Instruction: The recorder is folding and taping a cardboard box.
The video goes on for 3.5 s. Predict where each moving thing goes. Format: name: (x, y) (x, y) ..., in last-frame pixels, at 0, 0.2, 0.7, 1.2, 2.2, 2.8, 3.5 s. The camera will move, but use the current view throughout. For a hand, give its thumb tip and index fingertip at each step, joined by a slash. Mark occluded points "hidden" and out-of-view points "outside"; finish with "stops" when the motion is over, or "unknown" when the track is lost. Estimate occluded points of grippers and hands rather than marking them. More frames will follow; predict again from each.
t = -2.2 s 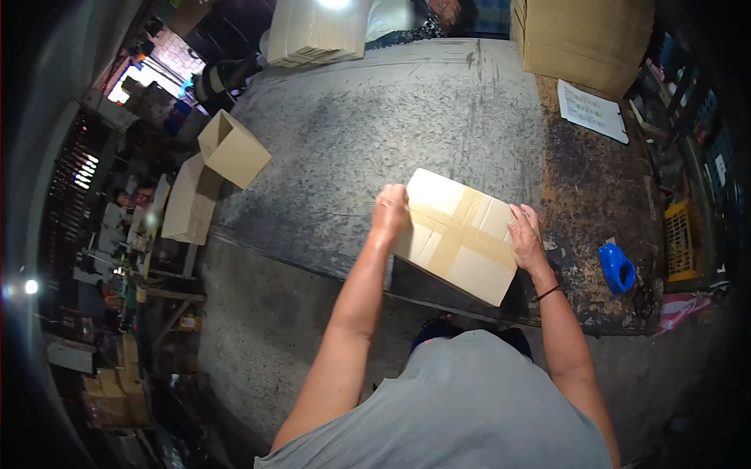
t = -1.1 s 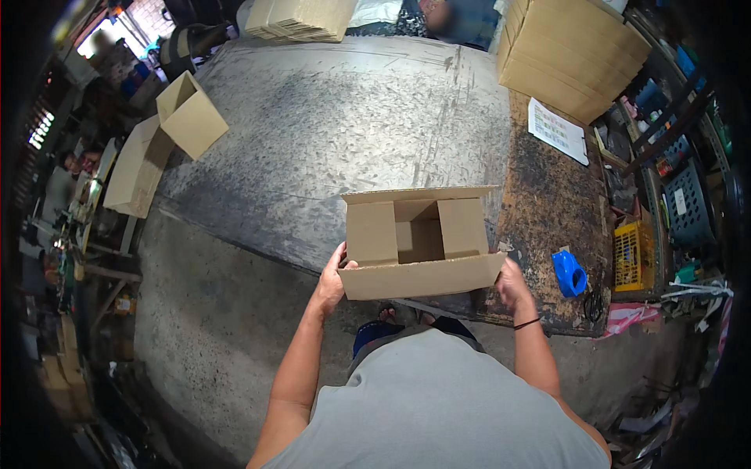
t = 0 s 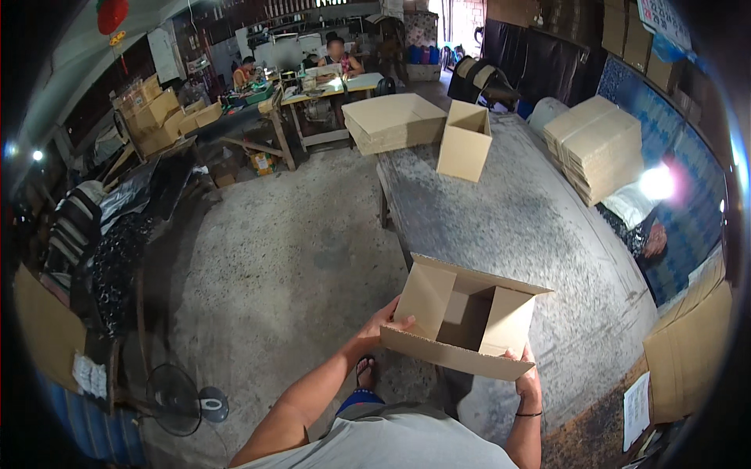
cardboard box with taped bottom: (462, 318) (444, 286) (437, 237) (436, 191) (443, 196) (454, 178) (462, 47)
left hand: (416, 317)/(413, 293) (393, 276)/(394, 262) (390, 217)/(396, 213) (404, 193)/(400, 185) (423, 192)/(431, 192) (425, 152)/(441, 151) (451, 27)/(463, 24)
right hand: (507, 352)/(516, 330) (485, 325)/(494, 309) (437, 244)/(438, 242) (431, 197)/(430, 194) (439, 203)/(453, 215) (468, 225)/(476, 221) (482, 42)/(491, 59)

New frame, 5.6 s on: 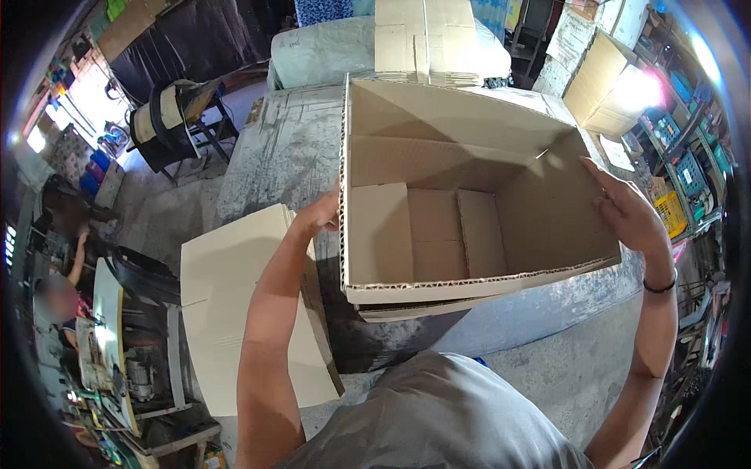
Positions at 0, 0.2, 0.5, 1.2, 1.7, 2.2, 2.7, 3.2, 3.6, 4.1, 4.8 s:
cardboard box with taped bottom: (467, 199) (481, 202) (468, 203) (476, 214) (461, 239) (472, 227) (481, 228) (462, 231) (427, 202) (380, 164) (381, 157)
open cardboard box: (417, 311) (425, 313) (429, 318) (449, 314) (493, 316) (493, 316) (493, 316) (439, 313) (420, 284) (384, 243) (373, 216)
left hand: (335, 172)/(353, 199) (362, 173)/(370, 200) (358, 190)/(357, 196) (372, 323)/(363, 300) (326, 253)/(328, 162) (355, 249)/(374, 208) (351, 219)/(354, 168) (300, 263)/(328, 235) (369, 287)/(341, 249) (326, 229)/(304, 216) (205, 351)/(186, 350)
right hand: (605, 208)/(587, 164) (609, 199)/(596, 156) (598, 182)/(584, 144) (601, 192)/(590, 155) (585, 230)/(576, 195) (582, 232)/(569, 194) (583, 231)/(577, 189) (604, 228)/(584, 209) (503, 259)/(484, 256) (465, 200)/(450, 202) (418, 298)/(415, 298)

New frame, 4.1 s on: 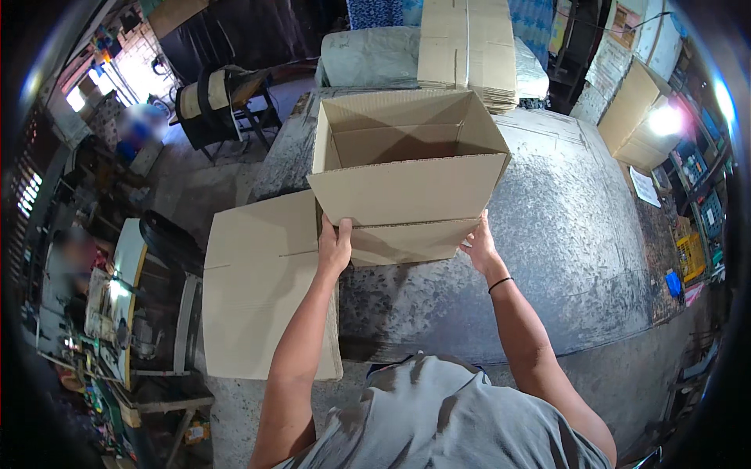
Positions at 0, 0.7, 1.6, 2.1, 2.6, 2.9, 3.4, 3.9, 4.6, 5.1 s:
open cardboard box: (405, 242) (395, 212) stops
foldable cardboard box blank: (265, 285) (265, 285) (258, 309) (244, 323) (615, 267) (640, 313) (596, 327) (604, 309) (617, 268) (601, 271)
left hand: (352, 219)/(333, 205) (217, 317)/(198, 314) (211, 366)/(212, 368) (203, 402)/(206, 391) (553, 392)/(552, 386) (604, 363)/(614, 364) (572, 366)/(577, 354) (562, 294)/(553, 293) (579, 293)/(563, 285) (555, 306)/(548, 301)
right hand: (485, 210)/(473, 212) (430, 299)/(428, 300) (316, 330)/(325, 295) (428, 391)/(432, 354) (590, 421)/(597, 412) (613, 422)/(608, 411) (611, 385)/(605, 388) (635, 332)/(633, 331) (648, 294)/(644, 282) (631, 307)/(629, 301)

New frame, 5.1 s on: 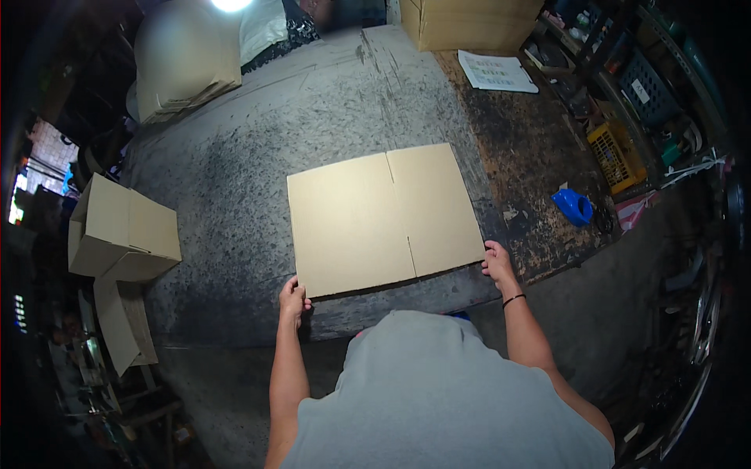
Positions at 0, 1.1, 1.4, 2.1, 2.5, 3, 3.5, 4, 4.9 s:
foldable cardboard box blank: (385, 220) (323, 194) (336, 186) (371, 210) (376, 226) (381, 227) stops
left hand: (303, 283)/(302, 275) (285, 198)/(258, 170) (282, 210)/(263, 188) (277, 281)/(256, 279) (275, 225)/(260, 176) (270, 228)/(269, 180) (300, 310)/(256, 249) (329, 312)/(313, 247) (314, 329)/(320, 310)
right hand: (485, 254)/(484, 244) (443, 164)/(448, 164) (427, 142)/(424, 142) (485, 169)/(474, 162) (488, 201)/(469, 179) (420, 246)/(412, 193) (435, 250)/(436, 211) (436, 249)/(436, 210) (484, 307)/(461, 280)

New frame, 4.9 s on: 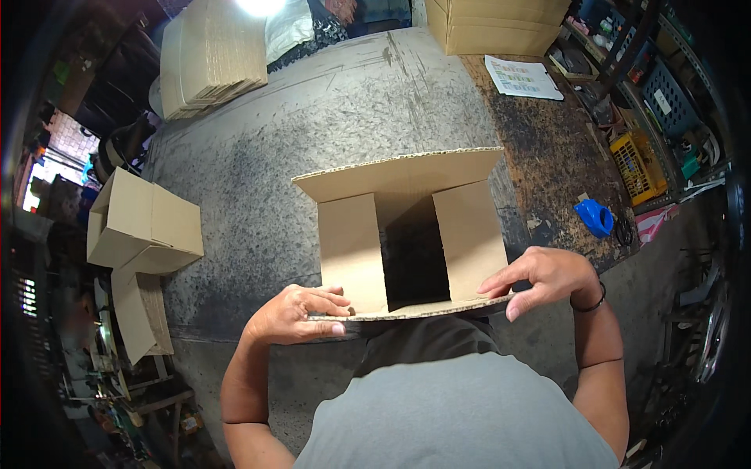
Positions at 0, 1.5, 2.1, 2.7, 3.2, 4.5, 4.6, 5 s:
foldable cardboard box blank: (411, 240) (427, 256) (420, 251) (426, 257) (436, 255) (476, 254) (451, 249) (476, 254)
blue tape dispenser: (594, 217) (594, 217) (594, 217) (584, 211) (579, 229) (571, 244) stops
left hand: (341, 332)/(346, 314) (325, 260)/(325, 251) (336, 257)/(341, 254) (350, 275)/(352, 279) (372, 265)/(344, 267) (418, 253)/(367, 227) stops
right hand: (506, 317)/(485, 290) (501, 228)/(501, 211) (515, 225)/(516, 208) (580, 224)/(589, 198) (583, 231)/(586, 219) (546, 287)/(572, 228) unknown

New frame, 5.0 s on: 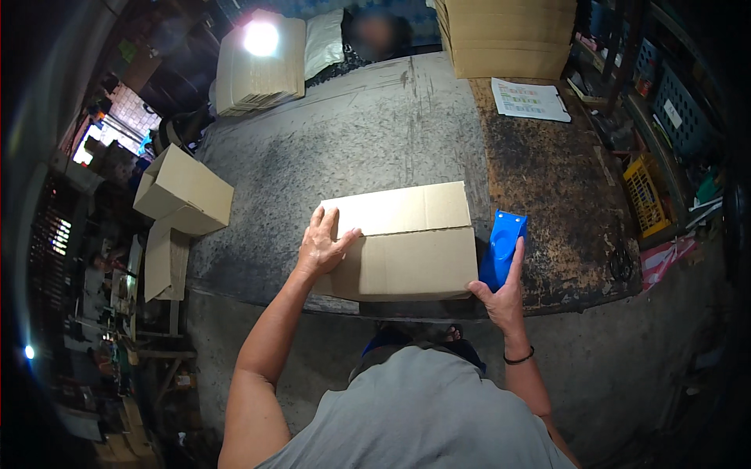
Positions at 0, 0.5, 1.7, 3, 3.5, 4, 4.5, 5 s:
foldable cardboard box blank: (399, 240) (399, 242) (399, 240) (369, 187) stops
blue tape dispenser: (503, 247) (501, 248) (504, 248) (385, 234) (389, 237) (389, 234) (390, 237) (397, 247)
left hand: (358, 232)/(331, 209) (362, 231)/(332, 207) (385, 239)/(379, 207) (393, 183)/(389, 207) (403, 188)/(396, 195) (403, 191)/(399, 199) (406, 204)/(417, 212) (372, 179)/(414, 206)
right hand: (469, 286)/(521, 237) (470, 288)/(522, 237) (473, 284)/(525, 240) (368, 260)/(414, 226) (371, 249)/(418, 235) (369, 247)/(418, 228) (370, 247)/(418, 234) (379, 260)/(424, 243)

